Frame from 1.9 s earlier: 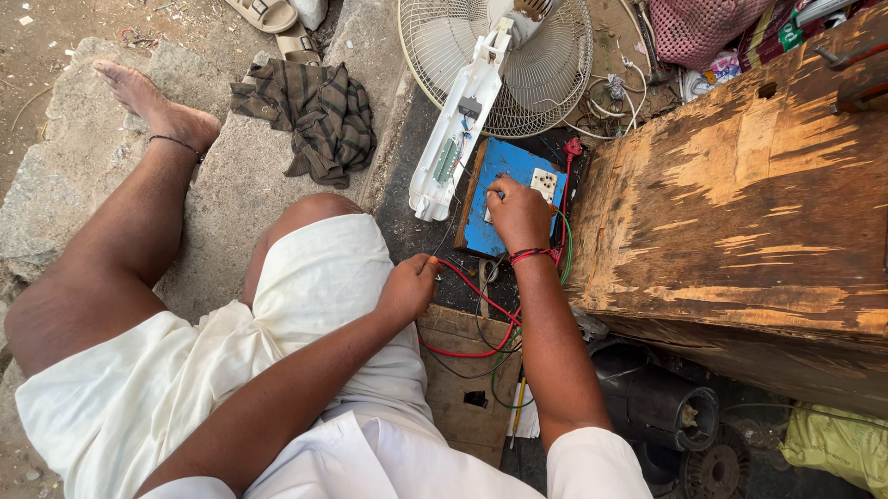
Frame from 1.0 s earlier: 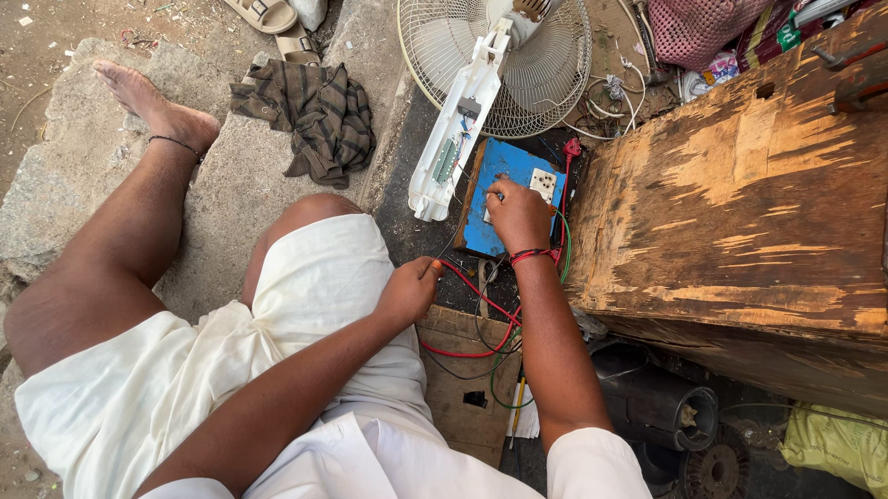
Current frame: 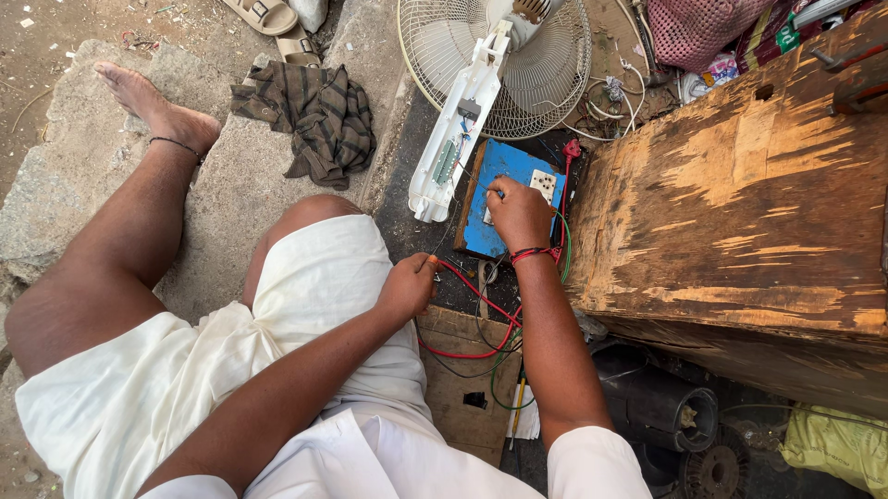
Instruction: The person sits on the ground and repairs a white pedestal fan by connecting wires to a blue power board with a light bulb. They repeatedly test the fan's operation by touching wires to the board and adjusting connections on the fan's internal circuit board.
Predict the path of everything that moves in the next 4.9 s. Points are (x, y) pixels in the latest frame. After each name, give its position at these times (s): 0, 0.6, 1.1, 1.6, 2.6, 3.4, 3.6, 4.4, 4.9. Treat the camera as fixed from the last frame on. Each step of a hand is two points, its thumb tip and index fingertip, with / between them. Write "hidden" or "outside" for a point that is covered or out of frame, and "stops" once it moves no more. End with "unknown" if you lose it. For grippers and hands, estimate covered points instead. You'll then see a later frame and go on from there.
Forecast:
black and green test leads with orange plug: (497, 349) (497, 349) (497, 350) (496, 349) (496, 348) (494, 349) (488, 340) (490, 316) (488, 316)
left hand: (434, 258)/(441, 271) (434, 259)/(440, 275) (433, 262)/(439, 277) (432, 263)/(438, 278) (432, 261)/(439, 277) (425, 244)/(432, 251) (418, 222)/(417, 222) (411, 211)/(413, 207) (410, 214)/(413, 209)
right hand: (491, 194)/(491, 191) (491, 193)/(491, 190) (491, 194)/(493, 190) (491, 194)/(491, 190) (488, 195)/(491, 190) (514, 203)/(515, 197) (521, 200)/(522, 194) (540, 196)/(541, 191) (531, 193)/(533, 189)

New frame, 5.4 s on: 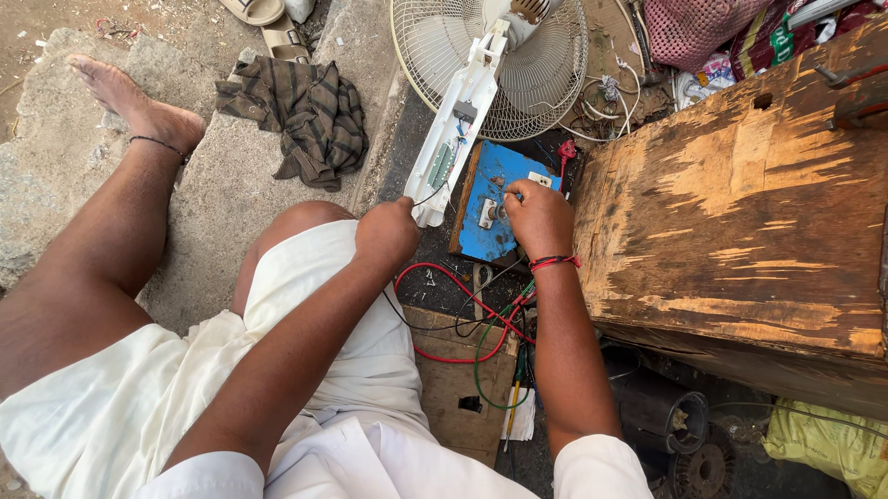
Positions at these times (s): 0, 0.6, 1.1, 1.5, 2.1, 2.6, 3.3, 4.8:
black and green test leads with orange plug: (481, 322) (482, 322) (480, 321) (480, 321) (479, 321) (479, 321) (480, 323) (486, 376)
left hand: (403, 220)/(406, 215) (401, 220)/(404, 213) (403, 220)/(404, 213) (404, 221)/(405, 214) (403, 221)/(404, 215) (404, 221)/(405, 216) (402, 222)/(404, 216) (453, 288)/(453, 282)
right hand: (507, 194)/(508, 189) (502, 193)/(503, 191) (496, 192)/(495, 191) (489, 192)/(489, 191) (488, 194)/(489, 193) (491, 196)/(490, 194) (495, 197)/(494, 195) (529, 297)/(530, 288)

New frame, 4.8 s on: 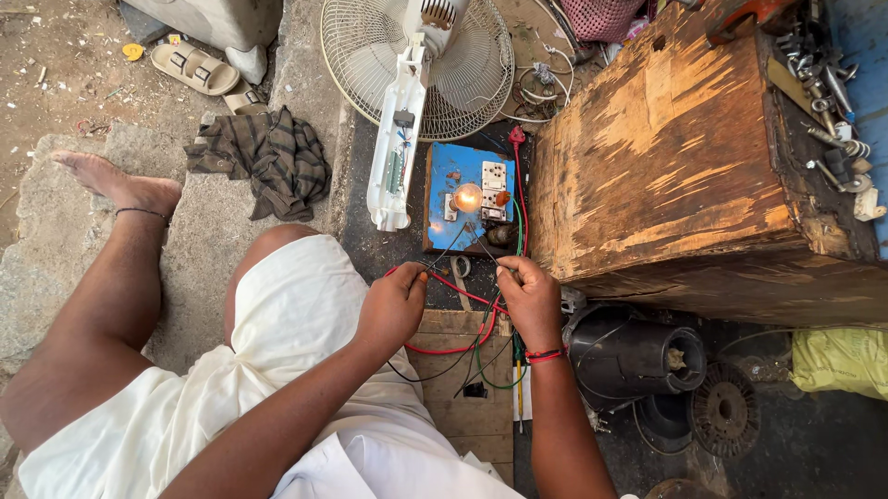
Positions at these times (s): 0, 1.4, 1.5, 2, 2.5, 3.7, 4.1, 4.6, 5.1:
black and green test leads with orange plug: (475, 353) (474, 356) (475, 356) (451, 351) (435, 346) (470, 374) stops
left hand: (424, 276)/(424, 271) (425, 277)/(424, 275) (424, 279)/(424, 276) (454, 301)/(447, 307) (446, 301)/(438, 294) (421, 294)/(422, 289) stops
right hand: (501, 271)/(500, 264) (499, 273)/(500, 266) (500, 274)/(500, 267) (477, 276)/(474, 270) (455, 274)/(452, 262) (498, 205)/(508, 210) (495, 203)/(502, 207) (495, 202)/(500, 205) (504, 185)/(508, 191)

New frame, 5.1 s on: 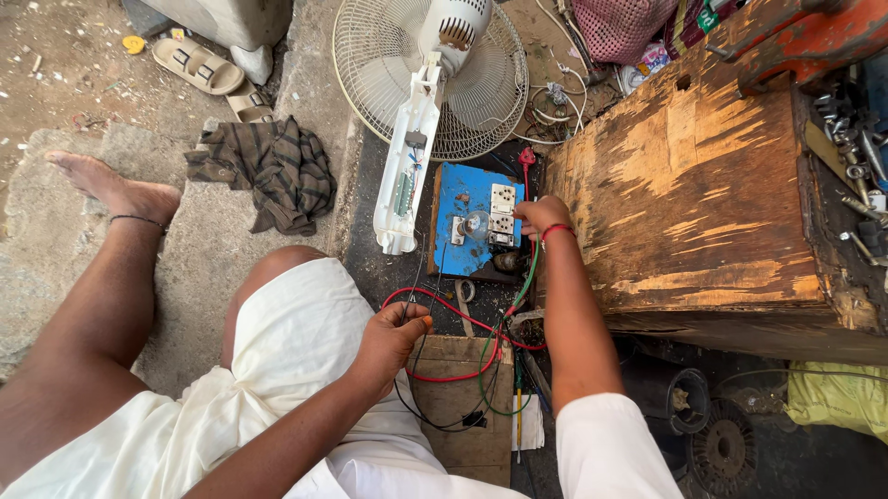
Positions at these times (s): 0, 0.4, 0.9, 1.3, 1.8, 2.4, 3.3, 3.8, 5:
black and green test leads with orange plug: (476, 412) (491, 319) (443, 356) (508, 390) (616, 464) (506, 451) (512, 422) stops
left hand: (427, 322)/(428, 317) (440, 295)/(446, 294) (438, 284)/(446, 282) (471, 299)/(471, 308) (378, 326)/(387, 327) (351, 333)/(361, 329) (392, 229)/(367, 211) (404, 222)/(372, 208) (395, 218)/(371, 211)
right hand: (512, 209)/(515, 214) (517, 281)/(509, 275) (460, 350)/(451, 339) (523, 390)/(519, 371) (610, 437)/(620, 430) (505, 424)/(532, 441) (476, 259)/(477, 246) (443, 168)/(441, 157) (421, 171)/(421, 158)

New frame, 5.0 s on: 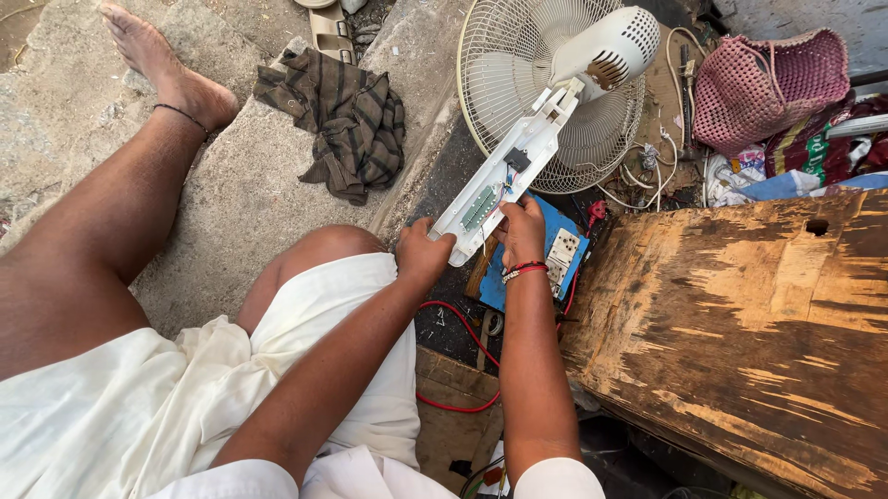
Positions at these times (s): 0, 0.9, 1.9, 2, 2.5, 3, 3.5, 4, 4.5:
left hand: (457, 231)/(431, 210) (435, 225)/(441, 206) (438, 221)/(447, 204) (438, 220)/(447, 204) (441, 224)/(451, 206) (440, 224)/(451, 208) (440, 227)/(453, 211) (437, 223)/(449, 206) (437, 220)/(436, 203)
right hand: (501, 193)/(504, 177) (508, 212)/(508, 209) (471, 232)/(480, 234) (470, 233)/(479, 236) (491, 210)/(507, 212) (490, 206)/(502, 219) (507, 205)/(516, 204) (503, 201)/(513, 194) (483, 297)/(486, 291)

